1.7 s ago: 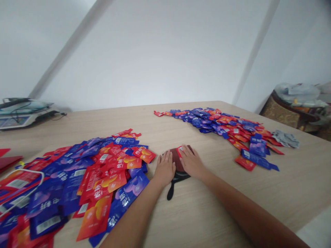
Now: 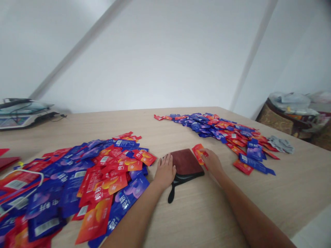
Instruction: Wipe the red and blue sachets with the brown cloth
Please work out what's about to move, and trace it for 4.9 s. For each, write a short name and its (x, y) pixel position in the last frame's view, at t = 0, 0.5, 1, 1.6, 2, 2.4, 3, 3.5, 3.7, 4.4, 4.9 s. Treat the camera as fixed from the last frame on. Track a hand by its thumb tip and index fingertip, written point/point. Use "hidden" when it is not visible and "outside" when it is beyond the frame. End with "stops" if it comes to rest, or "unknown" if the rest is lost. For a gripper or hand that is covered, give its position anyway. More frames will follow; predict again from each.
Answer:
red sachet: (200, 154) (194, 150) (180, 151) (179, 151) (179, 150) (184, 163) (183, 158) (185, 167) (187, 163) (108, 170) (108, 170)
right hand: (203, 154)/(199, 150) (197, 155)/(194, 152) (182, 157)/(182, 147) (179, 162)/(178, 151) (178, 160)/(176, 153) (184, 168)/(183, 172) (186, 157)/(185, 159) (181, 178)/(179, 160) (195, 183)/(181, 167) (211, 138)/(213, 129) (212, 132)/(211, 132)

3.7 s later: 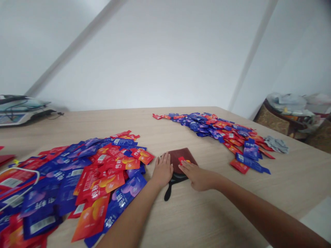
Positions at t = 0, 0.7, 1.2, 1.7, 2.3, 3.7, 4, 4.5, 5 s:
red sachet: (184, 163) (105, 169) stops
blue sachet: hidden hidden hidden (183, 165) (194, 150) (193, 150) (184, 163) (188, 155) (179, 153)
right hand: (192, 182)/(179, 166) (208, 138)/(211, 129) (210, 132)/(209, 132) (179, 151)/(180, 144) (189, 153)/(188, 147) (195, 152)/(193, 142) (182, 151)/(180, 146) (189, 154)/(189, 148) (181, 149)/(179, 142)

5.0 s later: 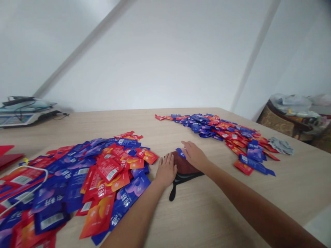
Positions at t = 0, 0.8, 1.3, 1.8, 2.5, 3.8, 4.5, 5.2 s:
blue sachet: (182, 154) (191, 163) (186, 154) (189, 160) (133, 166) stops
blue sachet: hidden hidden hidden hidden hidden (187, 155) (179, 160) (192, 155)
right hand: (185, 149)/(182, 142) (194, 167)/(185, 156) (184, 164)/(183, 155) (185, 154)/(181, 151) (204, 136)/(201, 136) (187, 156)/(184, 150) (180, 152)/(177, 146) (194, 155)/(194, 147)

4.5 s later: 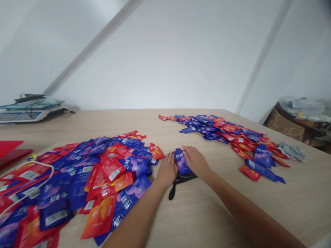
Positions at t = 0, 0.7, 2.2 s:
blue sachet: (183, 163) (196, 157) (186, 165)
right hand: (184, 154)/(181, 148) (198, 158)/(198, 149) (186, 158)/(185, 151)

